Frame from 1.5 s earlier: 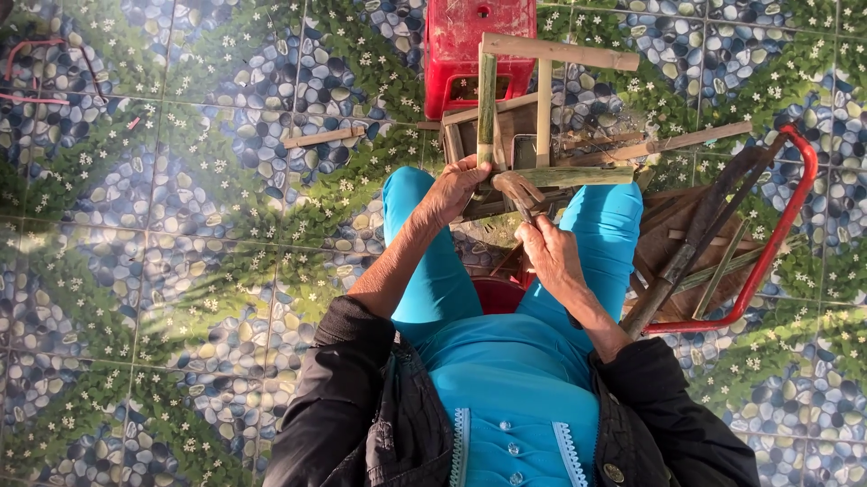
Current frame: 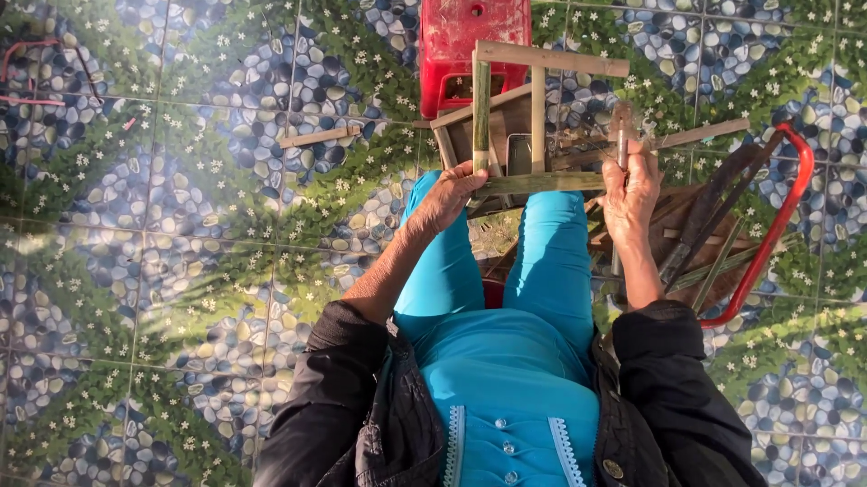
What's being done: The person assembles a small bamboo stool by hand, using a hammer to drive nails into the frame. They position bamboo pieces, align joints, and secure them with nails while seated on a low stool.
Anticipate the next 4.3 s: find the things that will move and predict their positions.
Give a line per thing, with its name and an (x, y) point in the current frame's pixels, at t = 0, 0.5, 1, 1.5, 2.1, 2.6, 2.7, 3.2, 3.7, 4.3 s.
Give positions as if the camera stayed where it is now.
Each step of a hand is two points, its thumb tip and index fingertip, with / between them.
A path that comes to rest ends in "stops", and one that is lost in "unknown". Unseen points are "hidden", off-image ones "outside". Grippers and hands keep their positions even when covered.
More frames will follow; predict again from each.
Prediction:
bamboo stool frame: (531, 119) (533, 126) (528, 117) (516, 107) (513, 103) (517, 107) (516, 106) (498, 112) (517, 125) (521, 129)
claw hammer: (620, 176) (617, 182) (626, 167) (595, 231) (488, 224) (486, 226) (485, 227) (482, 231) (485, 235) (488, 233)
right hand: (608, 160)/(618, 147) (604, 168)/(599, 171) (615, 153)/(620, 157) (594, 192)/(590, 190) (470, 211)/(482, 191) (465, 205)/(478, 208) (466, 203)/(478, 208) (460, 207)/(480, 213) (457, 208)/(480, 216) (465, 211)/(474, 212)

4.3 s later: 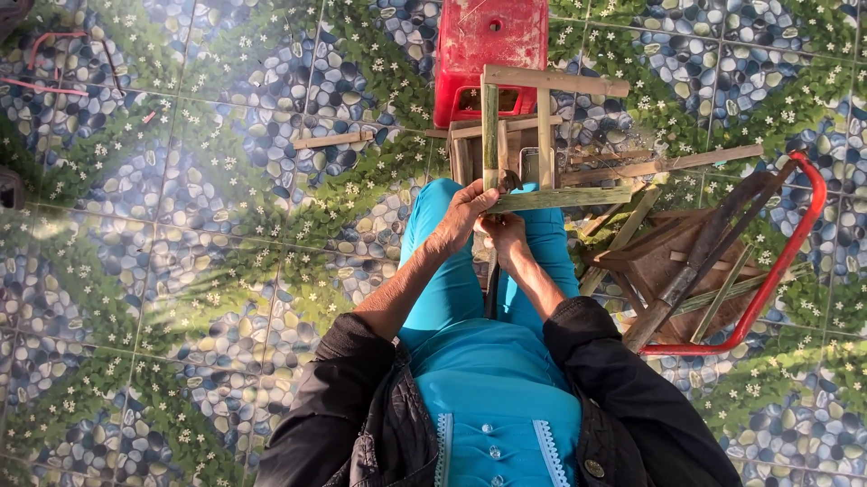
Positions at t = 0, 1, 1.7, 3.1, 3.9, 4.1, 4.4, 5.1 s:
bamboo stool frame: (538, 139) (527, 124) (523, 130) (546, 136) (542, 142) (543, 143) (545, 139) (525, 137)
claw hammer: (499, 241) (548, 227) (546, 275) (557, 265) (555, 236) (553, 211) (526, 170) (520, 172)
right hand: (477, 217)/(486, 219) (528, 199)/(529, 221) (528, 263)/(525, 256) (537, 245)/(522, 253) (522, 216)/(533, 181) (528, 184)/(525, 158) (497, 156)/(515, 163) (475, 160)/(494, 168)

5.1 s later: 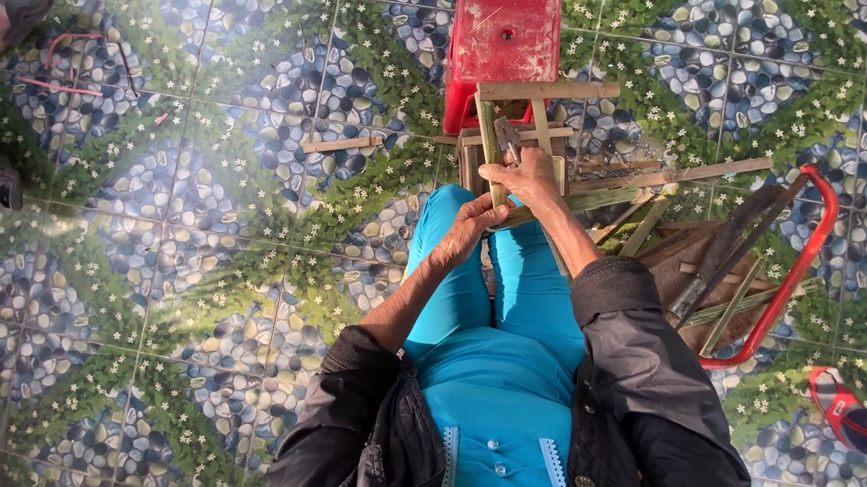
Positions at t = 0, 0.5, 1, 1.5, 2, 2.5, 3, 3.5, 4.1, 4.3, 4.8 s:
bamboo stool frame: (535, 149) (518, 149) (558, 140) (569, 143) (568, 145) (570, 149) (562, 148) (560, 148) (562, 151) (564, 152) (541, 148)
claw hammer: (528, 183) (522, 179) (535, 191) (535, 195) (528, 194) (530, 197) (528, 192) (526, 194) (530, 194) (537, 194) (620, 226)
left hand: (506, 208)/(511, 206) (516, 234)/(510, 218) (510, 229)/(500, 233) (510, 228)/(498, 229) (518, 224)/(513, 219) (519, 224)/(508, 227) (520, 222)/(506, 226) (510, 202)/(515, 190) (511, 179)/(517, 169) (515, 181)/(525, 186) (498, 181)/(504, 186)
right hand: (484, 169)/(502, 177) (479, 165)/(501, 173) (488, 163)/(514, 176) (492, 158)/(519, 175) (496, 157)/(517, 176) (493, 160)/(518, 178) (492, 157)/(515, 173) (490, 156)/(513, 172) (484, 160)/(513, 171) (491, 156)/(520, 170) (597, 179)/(610, 184)

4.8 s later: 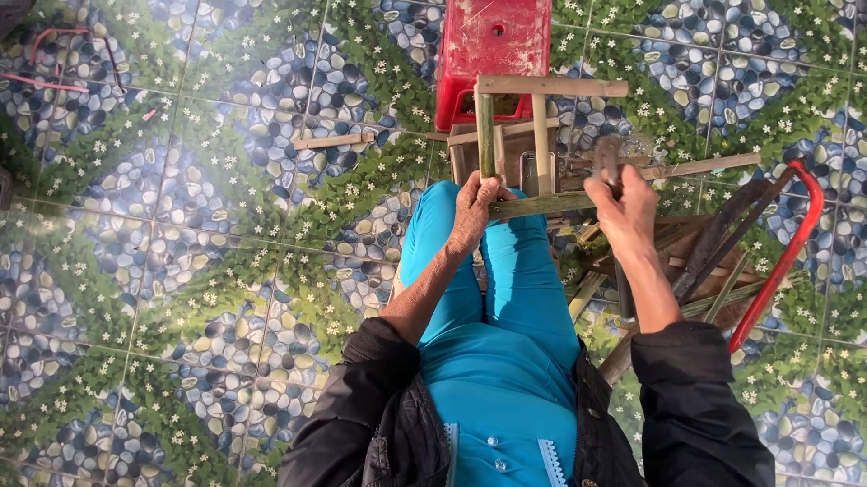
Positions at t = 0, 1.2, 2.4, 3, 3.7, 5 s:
bamboo stool frame: (535, 145) (528, 147) (519, 148) (517, 157) (515, 161) (519, 155)
claw hammer: (616, 219) (598, 272) (500, 184) stops
left hand: (494, 178)/(500, 183) (489, 186)/(494, 189) (483, 186)/(488, 192) (479, 193)/(485, 199) (479, 198)/(484, 204) (482, 191)/(486, 196)
right hand: (592, 174)/(604, 179) (588, 244)/(588, 249) (509, 174)/(501, 165) (529, 182)/(522, 169) (522, 184)/(522, 179) (548, 230)/(549, 235)

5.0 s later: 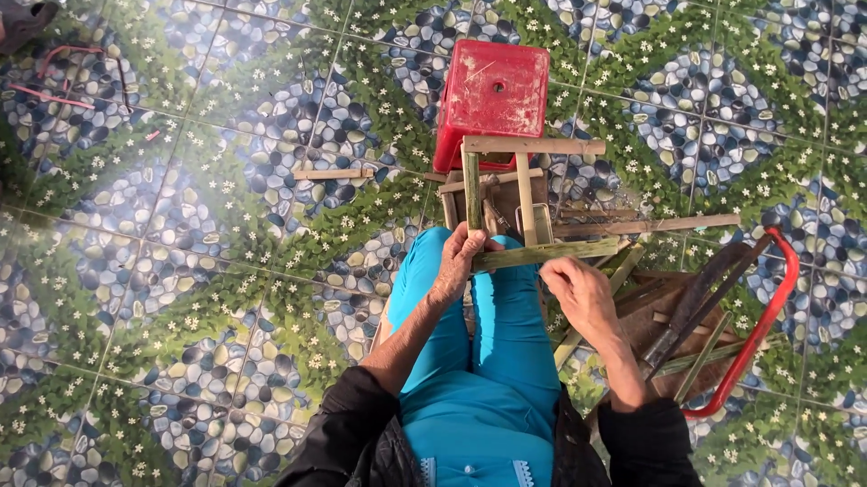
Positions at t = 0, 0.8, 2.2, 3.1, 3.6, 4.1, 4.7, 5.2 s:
bamboo stool frame: (518, 199) (524, 194) (523, 192) (436, 149) (427, 157) (425, 160) stops
left hand: (481, 230)/(484, 234) (486, 228)/(492, 231) (480, 223)/(484, 226) (399, 197)/(408, 196) (394, 204)/(403, 203) (393, 209)/(400, 208) stops
right hand: (542, 273)/(542, 277) (483, 260)/(492, 262) (555, 250)/(557, 253) (552, 251)/(550, 253) (533, 249)/(523, 251) (556, 236)/(551, 228) (592, 204)/(580, 203) (522, 253)/(536, 248)

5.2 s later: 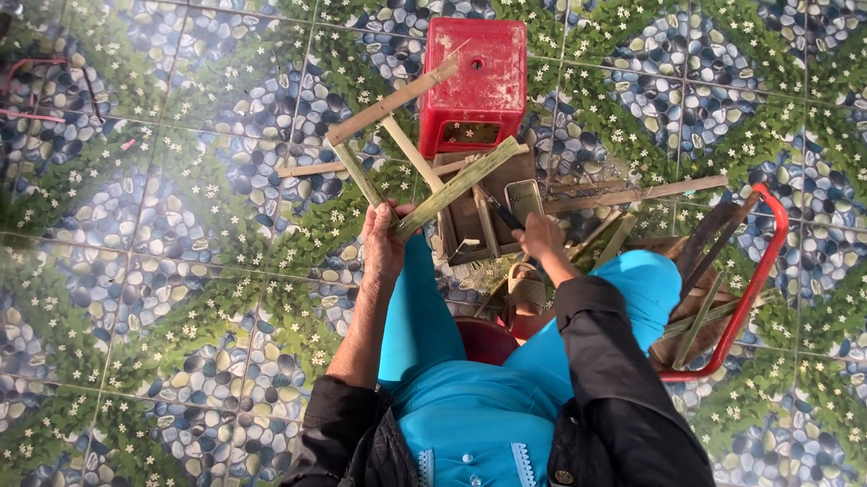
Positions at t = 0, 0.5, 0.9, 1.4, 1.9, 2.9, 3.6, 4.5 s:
bamboo stool frame: (409, 153) (408, 160) (407, 155) (407, 144) (397, 148) (345, 138) (335, 140) (340, 146)
claw hammer: (501, 211) (498, 208) (536, 195) (784, 256) (694, 319) hidden (690, 312) (690, 312)
left hand: (382, 206)/(389, 201) (379, 211)/(387, 207) (376, 204)/(385, 203) (380, 200)/(390, 197) (369, 203)/(381, 200) (326, 204)/(336, 196) (315, 211)/(326, 204) (320, 217)/(332, 209)
right hand: (515, 233)/(529, 226) (507, 231)/(519, 227) (532, 224)/(545, 229) (740, 299)/(746, 304) (667, 325)/(671, 330) (683, 217)/(687, 216) (513, 222)/(515, 222) (485, 238)/(500, 236)

